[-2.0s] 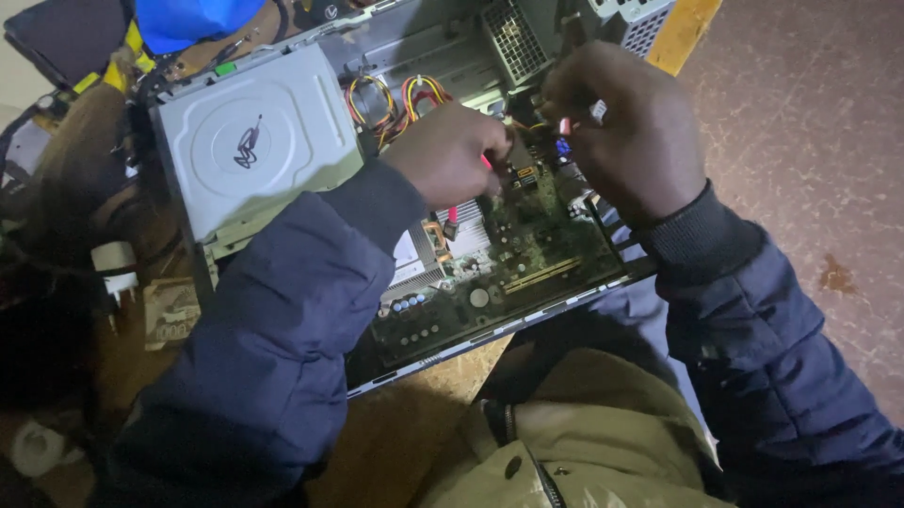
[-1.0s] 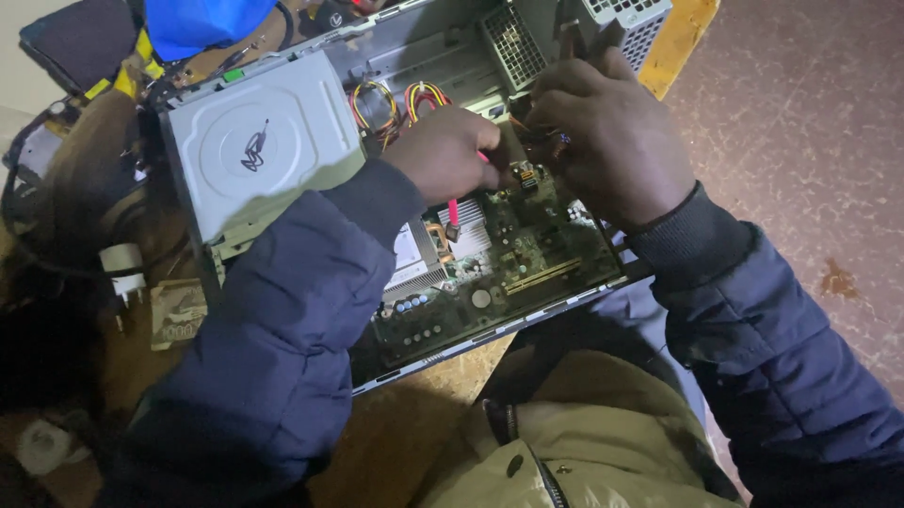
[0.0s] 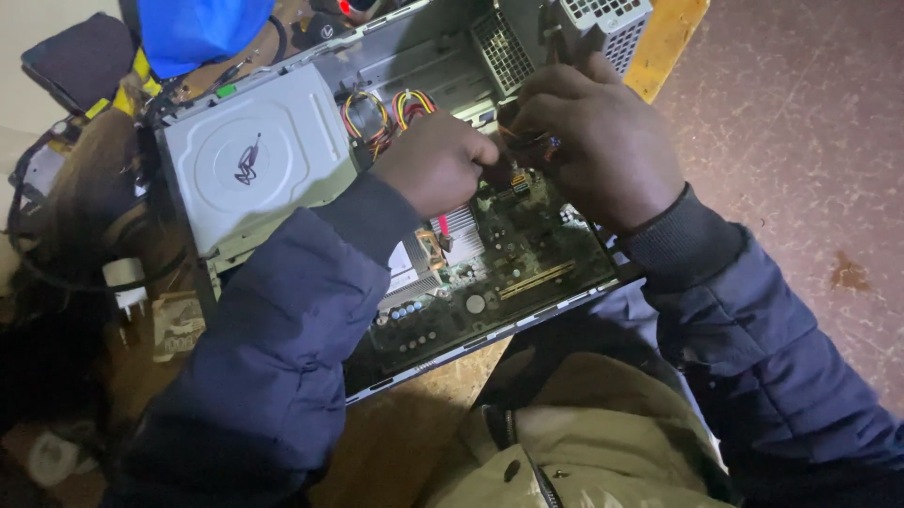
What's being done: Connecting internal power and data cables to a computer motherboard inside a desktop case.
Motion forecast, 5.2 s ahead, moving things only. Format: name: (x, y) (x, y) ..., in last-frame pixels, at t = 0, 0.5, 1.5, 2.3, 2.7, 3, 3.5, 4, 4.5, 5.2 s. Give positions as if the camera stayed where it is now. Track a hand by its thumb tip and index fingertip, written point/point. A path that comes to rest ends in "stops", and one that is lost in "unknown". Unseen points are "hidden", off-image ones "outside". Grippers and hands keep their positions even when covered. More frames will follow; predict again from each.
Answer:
red SATA data cable: (444, 223) (449, 230) (503, 182) (494, 177) (527, 172) (468, 120) (467, 107) (450, 92) (448, 90) (445, 85)
multicolored power cable bundle: (520, 138) (520, 139) (509, 125) (557, 123) stops
left hand: (462, 174)/(484, 173) (465, 180)/(488, 178) (486, 186)/(499, 179) (423, 179)/(474, 193) (493, 192)/(550, 200) (514, 197)/(531, 204) (524, 180)/(521, 187) (495, 186)/(504, 183) (484, 178)/(504, 170) (518, 171)/(500, 172)
right hand: (527, 143)/(523, 129) (537, 148)/(523, 130) (555, 144)/(516, 118) (590, 259)/(556, 243) (599, 256)/(569, 260) (594, 259)/(572, 258) (595, 264)/(572, 261) (594, 267)/(571, 259) (597, 268)/(571, 259) (604, 266)/(577, 262)

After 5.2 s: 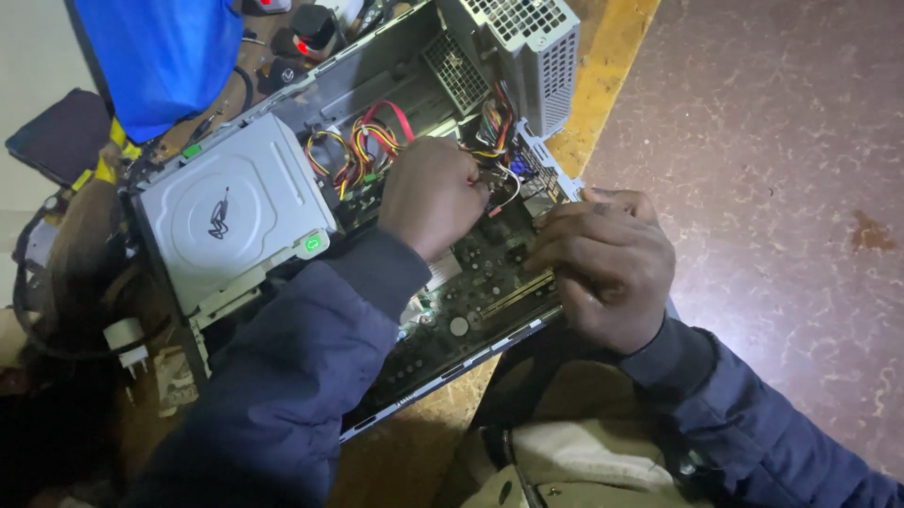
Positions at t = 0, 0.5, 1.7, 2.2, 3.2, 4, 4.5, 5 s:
red SATA data cable: (397, 116) (401, 129) (415, 134) (407, 126) (410, 126) (423, 124) (432, 130) (429, 129)
left hand: (480, 189)/(463, 191) (476, 202)/(467, 204) (487, 194)/(484, 194) (477, 197)/(473, 201) (481, 183)/(473, 189) (490, 205)/(499, 190) (506, 211)/(500, 197) (500, 207)/(500, 191)
right hand: (562, 278)/(534, 277) (561, 280)/(533, 274) (560, 284)/(531, 275) (560, 279)/(530, 277) (567, 271)/(522, 282) (571, 265)/(525, 281) (565, 263)/(522, 282) (560, 259)/(519, 281)

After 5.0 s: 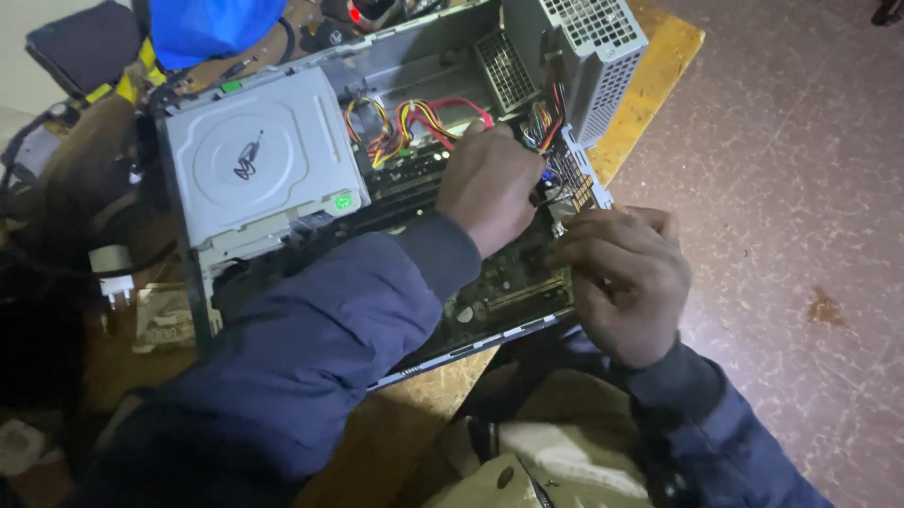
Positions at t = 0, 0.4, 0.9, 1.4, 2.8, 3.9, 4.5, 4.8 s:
red SATA data cable: (475, 113) (478, 119) (429, 90) (482, 171) (464, 155) hidden (489, 133) (497, 137)
multicolored power cable bundle: (544, 138) (544, 138) (540, 106) (511, 118) (501, 117) (500, 115) (506, 115) (511, 118)
left hand: (527, 203)/(529, 187) (533, 184)/(520, 191) (479, 160)/(496, 141) (470, 123)/(497, 100) (468, 124)/(475, 119) (455, 151)/(462, 140) (481, 149)/(484, 132) (472, 146)/(502, 133)
right hand: (593, 255)/(550, 269) (542, 220)/(521, 223) (522, 196)/(494, 140) (496, 179)/(507, 163) (513, 192)/(483, 179) (522, 164)/(508, 157) (514, 159)/(495, 143) (515, 169)/(509, 151)

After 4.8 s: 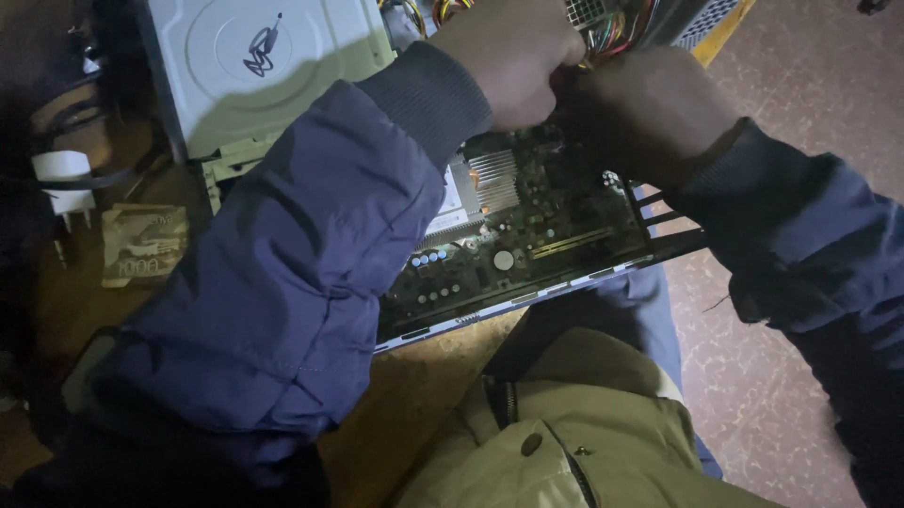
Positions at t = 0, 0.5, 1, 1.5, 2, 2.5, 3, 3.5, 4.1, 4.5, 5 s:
red SATA data cable: (562, 73) (559, 76) (560, 79) (517, 51) (475, 24) (483, 32) (562, 114) (587, 95) (588, 75) (571, 72) outside
left hand: (532, 80)/(567, 70) (534, 84)/(566, 76) (533, 83)/(572, 74) (535, 70)/(564, 73) (546, 119)/(532, 102) (546, 98)/(563, 106) (555, 78)/(561, 95) (561, 90)/(583, 87) (584, 113)/(582, 73) (580, 85)/(579, 84) (581, 87)/(582, 96)
right hand: (576, 115)/(572, 92) (579, 131)/(577, 101) (584, 125)/(573, 104) (587, 117)/(576, 107) (586, 135)/(590, 109) (581, 116)/(578, 98) (616, 102)/(582, 87) (608, 88)/(605, 73) (617, 91)/(616, 57) (692, 156)/(684, 116) (647, 258)/(634, 217)

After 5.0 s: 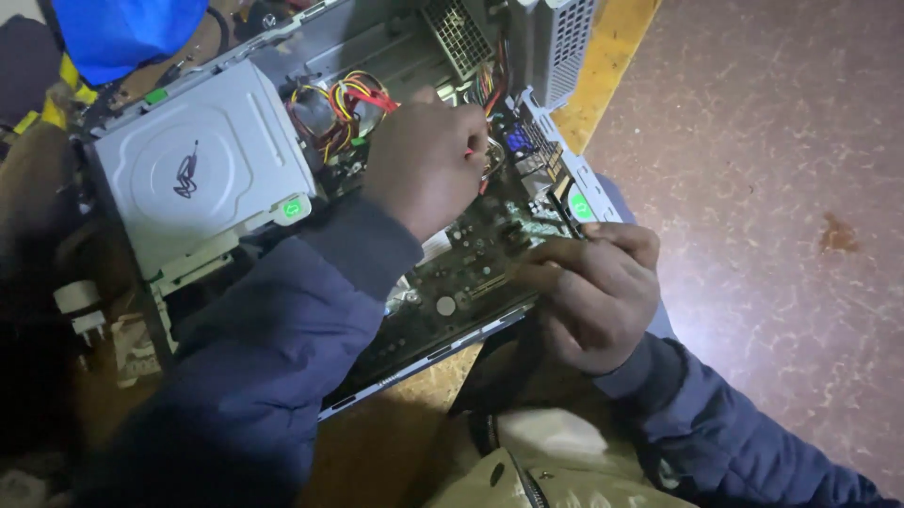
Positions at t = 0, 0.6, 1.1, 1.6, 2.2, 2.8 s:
red SATA data cable: (379, 102) (387, 109) (386, 115) (393, 116) (394, 122) (389, 115)
left hand: (467, 152)/(469, 160) (468, 172)/(473, 178) (473, 168)/(469, 172) (481, 162)/(467, 175) (482, 173)/(470, 179) (480, 176)/(477, 176)

